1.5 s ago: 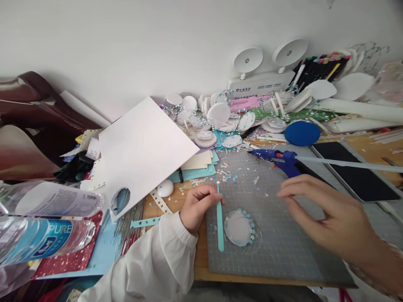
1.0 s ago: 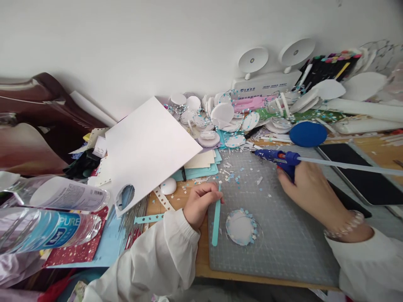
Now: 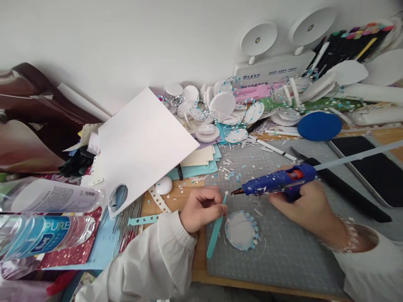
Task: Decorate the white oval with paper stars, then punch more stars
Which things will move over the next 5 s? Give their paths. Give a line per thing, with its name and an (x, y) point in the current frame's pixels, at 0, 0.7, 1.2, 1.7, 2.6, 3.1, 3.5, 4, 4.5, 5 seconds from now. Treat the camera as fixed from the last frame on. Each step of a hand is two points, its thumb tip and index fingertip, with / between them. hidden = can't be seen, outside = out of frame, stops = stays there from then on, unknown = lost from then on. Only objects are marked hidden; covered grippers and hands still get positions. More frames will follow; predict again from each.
blue hot glue gun: (282, 180) (282, 181) (285, 180) (290, 156) (294, 155) stops
teal tweezers: (217, 226) (217, 229) (217, 229) (219, 227) (227, 218) (287, 191) (256, 180) (254, 184) stops
tiny white paper star: (227, 193) (228, 195) (228, 195) (224, 190) (216, 180) (230, 193) (240, 202) (240, 208) stops
left hand: (234, 208)/(214, 215) (236, 211)/(215, 217) (236, 210)/(216, 217) (230, 203)/(221, 216) (223, 193)/(214, 207) (230, 197)/(227, 211) (233, 215)/(226, 222) (233, 211)/(226, 220) stops
right hand: (274, 189)/(272, 182) (271, 189)/(270, 181) (272, 184)/(278, 175) (281, 165)/(290, 158) (228, 208)/(222, 208) (259, 189)/(257, 187) (249, 186)/(249, 187) (246, 192)/(246, 193) stops

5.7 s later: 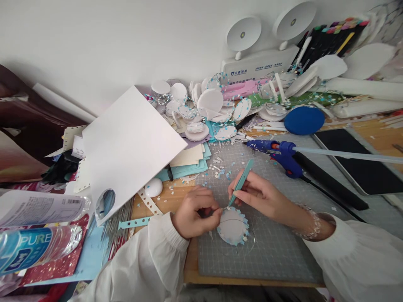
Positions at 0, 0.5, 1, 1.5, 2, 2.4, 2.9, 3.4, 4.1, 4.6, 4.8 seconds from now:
white oval with paper stars: (233, 226) (233, 226) (233, 225) (233, 227) (232, 228) (232, 223) (230, 223) (222, 223) (224, 224) (221, 222) (219, 222)
right hand: (234, 191)/(236, 192) (235, 192)/(236, 193) (234, 190)/(235, 191) (233, 193)/(234, 193) (233, 195)/(233, 195) (237, 189)/(236, 189) (236, 190)/(235, 190) (236, 194)/(233, 193) (236, 196)/(233, 195) (235, 194)/(233, 193) (240, 183)/(238, 185)

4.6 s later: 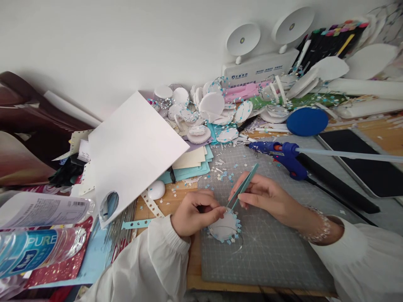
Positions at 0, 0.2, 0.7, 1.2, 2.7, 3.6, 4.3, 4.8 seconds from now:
teal tweezers: (243, 187) (248, 179) (257, 192) (250, 201) (255, 195) (256, 191) (256, 186) (257, 198)
white oval with paper stars: (224, 225) (223, 225) (230, 220) (228, 222) (232, 220) (230, 213) (224, 204) (222, 205)
left hand: (229, 209)/(223, 222) (230, 209)/(222, 222) (229, 205)/(227, 221) (226, 201)/(227, 220) (229, 211)/(225, 226) (225, 205)/(220, 221) (221, 195)/(210, 207) (234, 237)/(225, 187)
right hand: (238, 196)/(236, 195) (243, 185)/(241, 187) (243, 180)/(254, 198) (231, 211)/(241, 220) (237, 204)/(246, 216) (239, 196)/(246, 208) (238, 186)/(246, 201) (239, 203)/(247, 211)

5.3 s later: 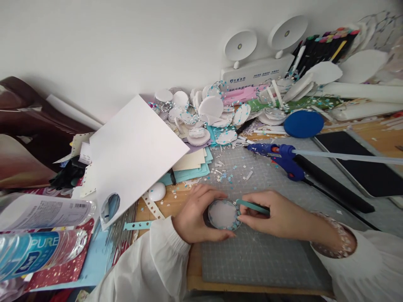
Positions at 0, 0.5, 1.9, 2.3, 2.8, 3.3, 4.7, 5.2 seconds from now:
teal tweezers: (253, 206) (256, 201) (239, 231) (241, 226) (245, 228) (246, 249) (244, 254) (242, 254)
white oval with paper stars: (224, 214) (223, 221) (225, 223) (225, 223) (227, 219) stops
left hand: (237, 242)/(229, 200) (238, 244)/(230, 209) (247, 250)/(231, 218) (243, 246)/(232, 213) (240, 233)/(232, 206) (240, 229)/(231, 207) (238, 239)/(229, 209) (239, 241)/(229, 209)
right hand: (238, 215)/(247, 221) (247, 201)/(233, 201) (237, 215)/(221, 224) (237, 218)/(223, 214) (228, 217)/(236, 224) (233, 226)/(230, 229) (235, 230)/(237, 241) (229, 232)/(234, 239)

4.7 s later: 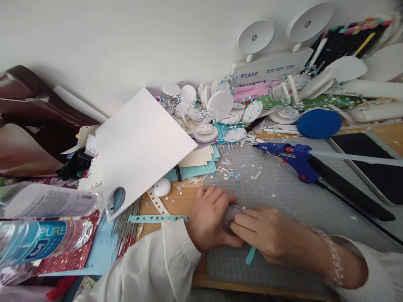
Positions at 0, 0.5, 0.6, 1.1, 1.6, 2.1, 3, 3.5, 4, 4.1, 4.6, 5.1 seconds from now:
teal tweezers: (251, 254) (249, 254) (250, 253) (253, 256) (264, 244) (318, 191) (279, 194) (273, 200) (271, 198) (270, 199) (274, 196) (267, 224)
left hand: (244, 239)/(236, 208) (245, 241)/(236, 208) (244, 239)/(235, 208) (244, 237)/(232, 206) (248, 243)/(235, 206) (250, 252)/(242, 197) (203, 177)/(190, 199) (202, 177)/(188, 201) (204, 178)/(190, 202) (205, 178)/(190, 202) (210, 179)/(201, 201) (238, 204)/(235, 202)
right hand: (243, 229)/(243, 241) (237, 231)/(240, 239) (237, 230)/(240, 238) (238, 231)/(243, 240) (251, 228)/(243, 227) (312, 165)/(282, 186) (261, 186)/(266, 184) (257, 191)/(262, 193) (255, 191)/(260, 193) (255, 192)/(259, 193) (259, 192)/(272, 195) (257, 216)/(267, 230)

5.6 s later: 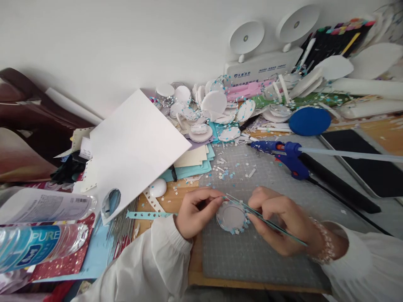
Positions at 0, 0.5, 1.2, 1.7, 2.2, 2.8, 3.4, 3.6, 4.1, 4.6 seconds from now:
teal tweezers: (266, 221) (263, 216) (259, 187) (238, 183) (246, 184) (238, 185) (246, 182) (238, 184) (247, 181) (242, 185)
left hand: (226, 198)/(230, 202) (222, 193)/(226, 197) (192, 175)/(204, 183) (189, 174)/(200, 185) (199, 177)/(206, 184) (200, 180)/(206, 184) (204, 180)/(207, 179) stops
right hand: (253, 215)/(263, 224) (250, 209)/(260, 216) (242, 182)/(242, 177) (229, 181)/(232, 185) (234, 183)/(240, 186) (229, 183)/(232, 186) (233, 181)/(240, 185) (229, 183)/(235, 186) (235, 180)/(240, 184) (230, 182)/(236, 189)

